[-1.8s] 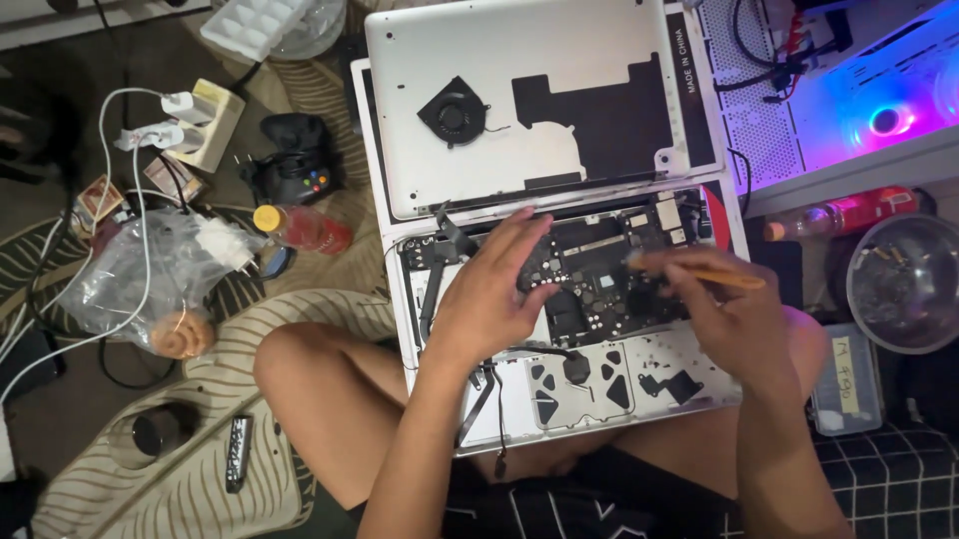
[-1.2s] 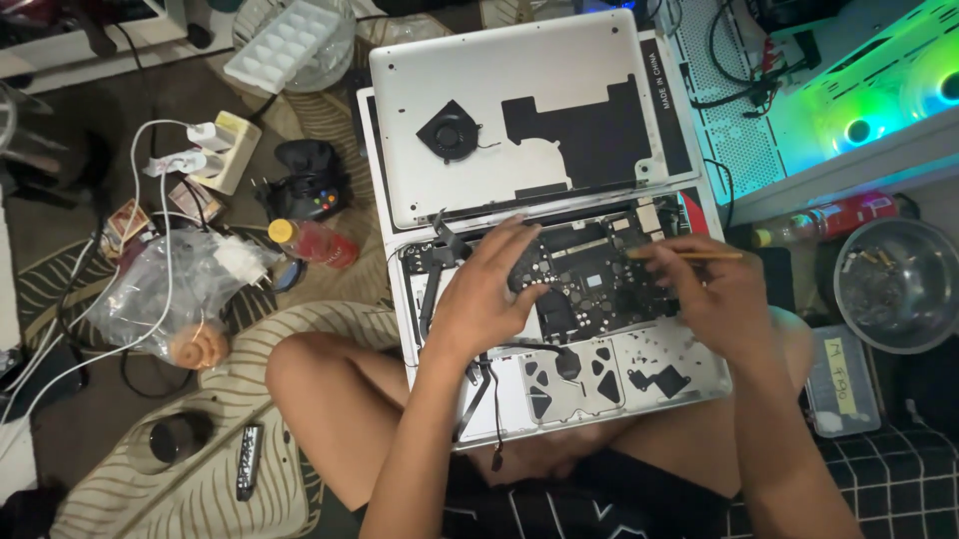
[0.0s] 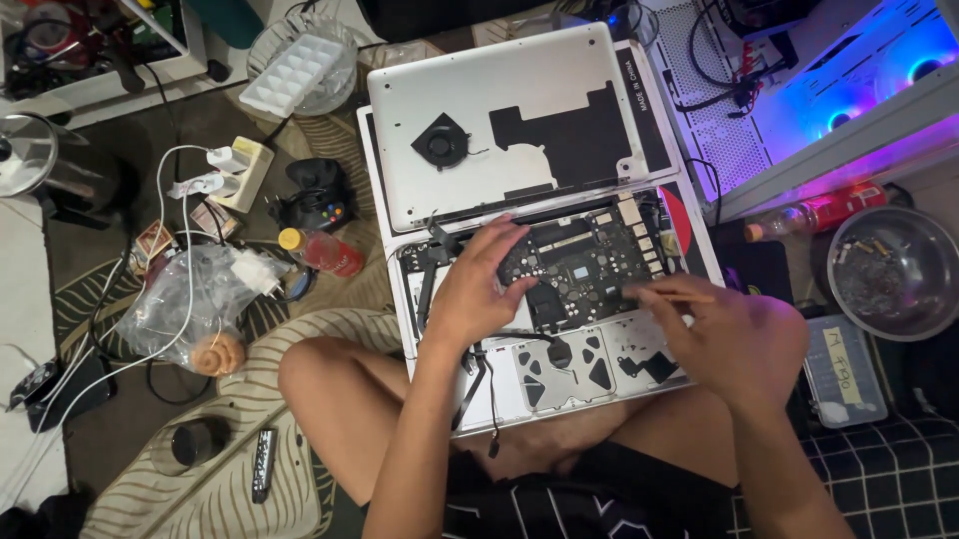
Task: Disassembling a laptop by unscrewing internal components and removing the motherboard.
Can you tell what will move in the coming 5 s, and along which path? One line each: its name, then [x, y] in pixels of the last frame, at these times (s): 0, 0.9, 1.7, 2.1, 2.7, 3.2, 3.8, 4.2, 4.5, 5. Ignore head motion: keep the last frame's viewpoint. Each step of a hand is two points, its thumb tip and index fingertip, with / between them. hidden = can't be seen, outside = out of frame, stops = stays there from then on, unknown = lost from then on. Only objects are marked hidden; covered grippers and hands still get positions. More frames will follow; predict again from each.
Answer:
orange-handled brush: [671, 296] [631, 291] [672, 249] [646, 231] [676, 226] [740, 257] [656, 326] [710, 239] [733, 232] [730, 203]
black laptop motherboard: [584, 268] [579, 269] [575, 270] [575, 266] [587, 264] [621, 250] [548, 310] [561, 310] [570, 301] [596, 253]
left hand: [529, 287]/[526, 232] [528, 287]/[525, 235] [529, 288]/[526, 232] [527, 285]/[526, 228] [536, 285]/[543, 214] [539, 297]/[486, 227] [474, 303]/[513, 260] [502, 293]/[536, 262] [515, 287]/[537, 261] [534, 263]/[507, 210]
right hand: [653, 289]/[652, 287] [594, 287]/[586, 289] [646, 244]/[636, 254] [631, 251]/[647, 244] [649, 239]/[665, 230] [698, 254]/[713, 269] [632, 314]/[647, 277] [662, 252]/[659, 224] [681, 247]/[682, 225] [691, 215]/[696, 208]

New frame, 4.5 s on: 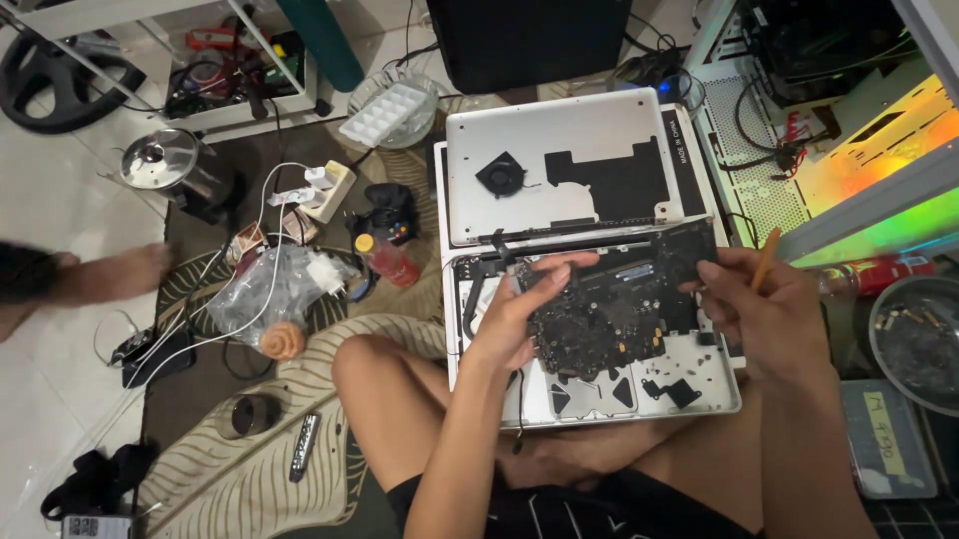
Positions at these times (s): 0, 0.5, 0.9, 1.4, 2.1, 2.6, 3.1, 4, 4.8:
orange-handled brush: [763, 264] [763, 246] [736, 248] [720, 255] [733, 266] [688, 276] [622, 261] [726, 267] [699, 303]
black laptop motherboard: [611, 307] [637, 278] [632, 279] [636, 282] [637, 287] [632, 280] [621, 280] [628, 282] [631, 279]
left hand: [566, 280]/[586, 264] [581, 278]/[562, 232] [584, 277]/[561, 239] [582, 278]/[564, 244] [577, 276]/[565, 238] [577, 275]/[567, 234] [593, 295]/[566, 235] [599, 302]/[572, 239] [601, 299]/[572, 238]
right hand: [715, 273]/[716, 256] [726, 254]/[732, 250] [710, 260]/[710, 252] [706, 265]/[715, 282] [716, 266]/[730, 282] [655, 268]/[656, 278] [595, 267]/[596, 262] [704, 267]/[705, 259] [687, 305]/[685, 299]

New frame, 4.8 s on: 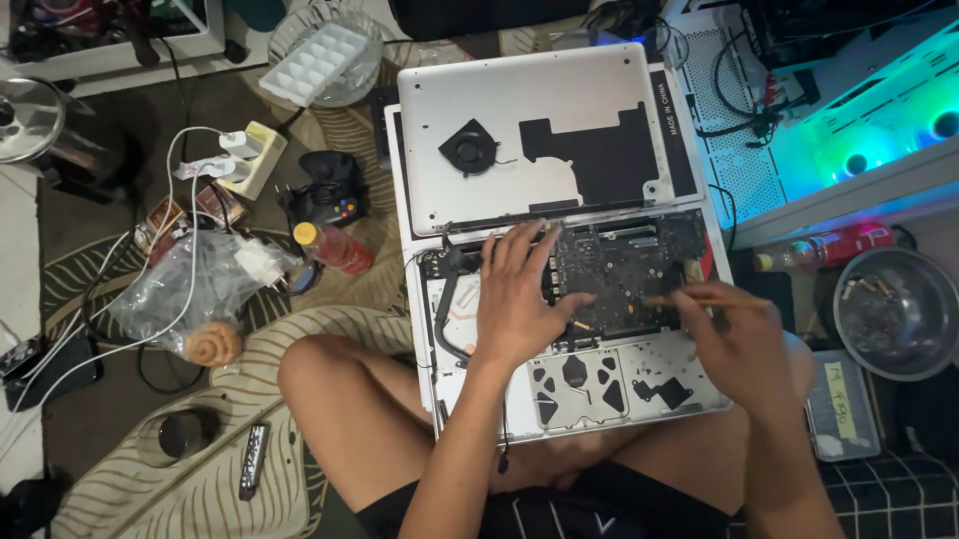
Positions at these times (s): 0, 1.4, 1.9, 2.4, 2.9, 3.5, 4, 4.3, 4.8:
orange-handled brush: [697, 301] [616, 259] [627, 257] [642, 339] [709, 333] [689, 307] [690, 305] [674, 306] [697, 304]
left hand: [590, 297]/[556, 226] [595, 306]/[560, 226] [593, 301]/[557, 223] [587, 290]/[562, 224] [588, 290]/[560, 225] [587, 287]/[560, 221] [591, 279]/[566, 215] [572, 291]/[547, 230] [563, 288]/[545, 236]
right hand: [684, 304]/[680, 295] [595, 261]/[585, 248] [603, 256]/[596, 247] [620, 342]/[613, 333] [682, 329]/[674, 324] [660, 295]/[666, 287] [661, 295]/[670, 282] [638, 297]/[650, 284] [668, 294]/[672, 281]

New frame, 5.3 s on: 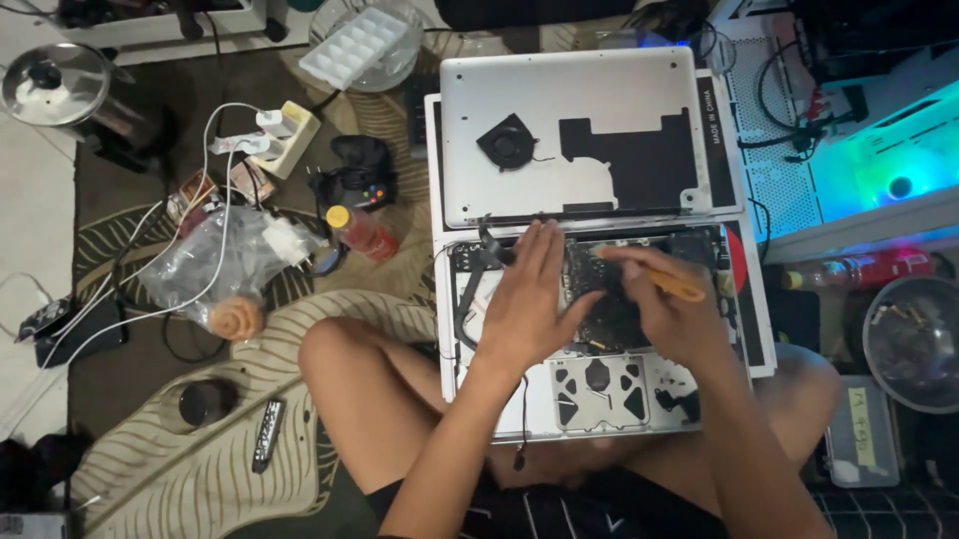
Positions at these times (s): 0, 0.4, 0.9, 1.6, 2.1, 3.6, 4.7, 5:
orange-handled brush: [650, 274] [636, 260] [678, 276] [716, 292] [735, 288] [735, 273] [708, 299] [700, 314]
right hand: [632, 266]/[604, 254] [617, 254]/[604, 267] [656, 270]/[641, 276] [693, 281]/[677, 286] [714, 283]/[703, 276] [712, 269]/[701, 255] [683, 293]/[669, 299] [676, 307]/[663, 316]

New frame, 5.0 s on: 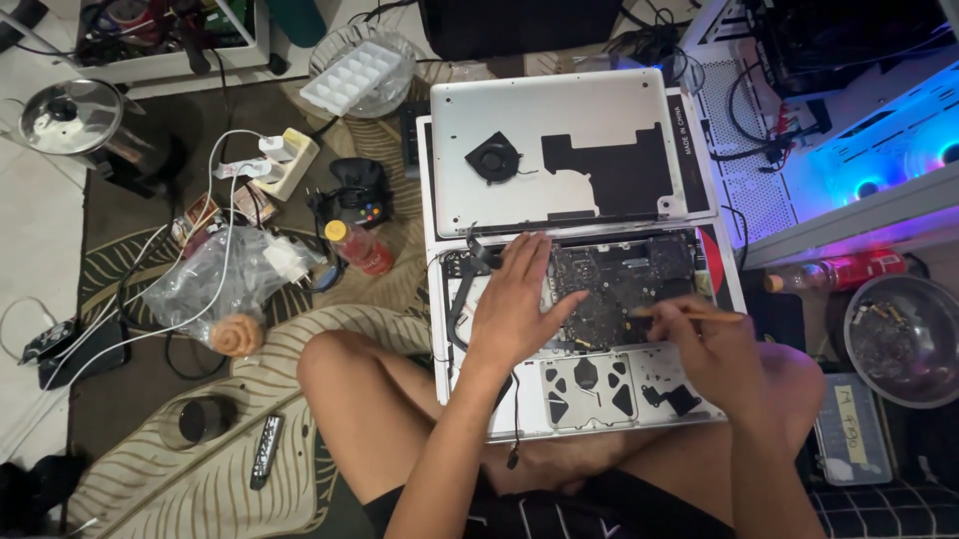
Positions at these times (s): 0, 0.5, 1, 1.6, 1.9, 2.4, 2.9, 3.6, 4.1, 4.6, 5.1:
orange-handled brush: [688, 314] [706, 329] [714, 337] [712, 332] [701, 332] [703, 331] [704, 326] [703, 326] [701, 328] [674, 325] [638, 329]
left hand: [584, 296]/[546, 241] [584, 291]/[544, 237] [582, 290]/[544, 237] [581, 290]/[546, 237] [583, 295]/[546, 240] [583, 294]/[545, 239] [580, 291]/[544, 240] [582, 296]/[543, 240] [582, 296]/[544, 242] [582, 294]/[543, 240] [563, 275]/[547, 240]
right hand: [664, 308]/[652, 318] [695, 321]/[689, 350] [703, 328]/[696, 351] [690, 319]/[683, 312] [666, 323]/[654, 321] [675, 321]/[660, 327] [691, 318]/[677, 322] [674, 315]/[659, 326] [679, 318]/[662, 329] [652, 316]/[642, 340] [610, 325]/[608, 348]

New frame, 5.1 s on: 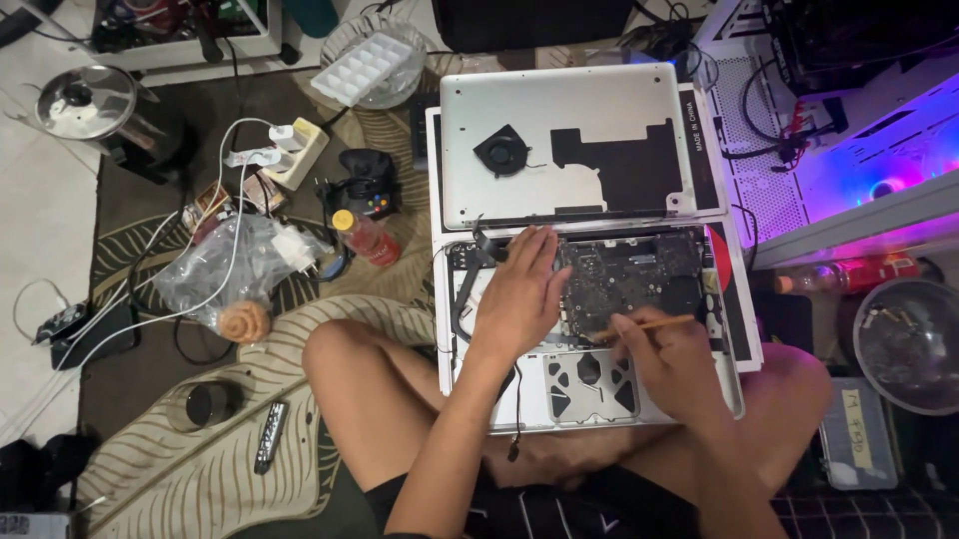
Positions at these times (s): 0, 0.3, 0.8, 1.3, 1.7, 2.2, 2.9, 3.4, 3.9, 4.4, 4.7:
orange-handled brush: [643, 326] [630, 325] [617, 278] [611, 250] [695, 274] [820, 389] [834, 390] [837, 393] [842, 348] [576, 200] [578, 200]
black laptop motherboard: [631, 286] [630, 284] [627, 288] [626, 287] [628, 285] [638, 281] [633, 277] [671, 254] [442, 388] [452, 427] [435, 429]
left hand: [569, 271]/[553, 237] [562, 269]/[551, 235] [552, 269]/[553, 235] [553, 267]/[551, 233] [555, 267]/[553, 232] [583, 278]/[564, 233] [654, 348]/[655, 238] [677, 330]/[672, 215] [384, 397]/[414, 349] [399, 422]/[421, 373] [378, 429]/[399, 382]
right hand: [615, 322]/[613, 345] [602, 324]/[594, 335] [591, 276]/[585, 291] [580, 250]/[580, 268] [666, 265]/[658, 268] [804, 378]/[818, 363] [820, 375]/[829, 367] [823, 377]/[831, 368] [808, 335]/[794, 331] [587, 210]/[587, 206] [590, 209]/[589, 195]

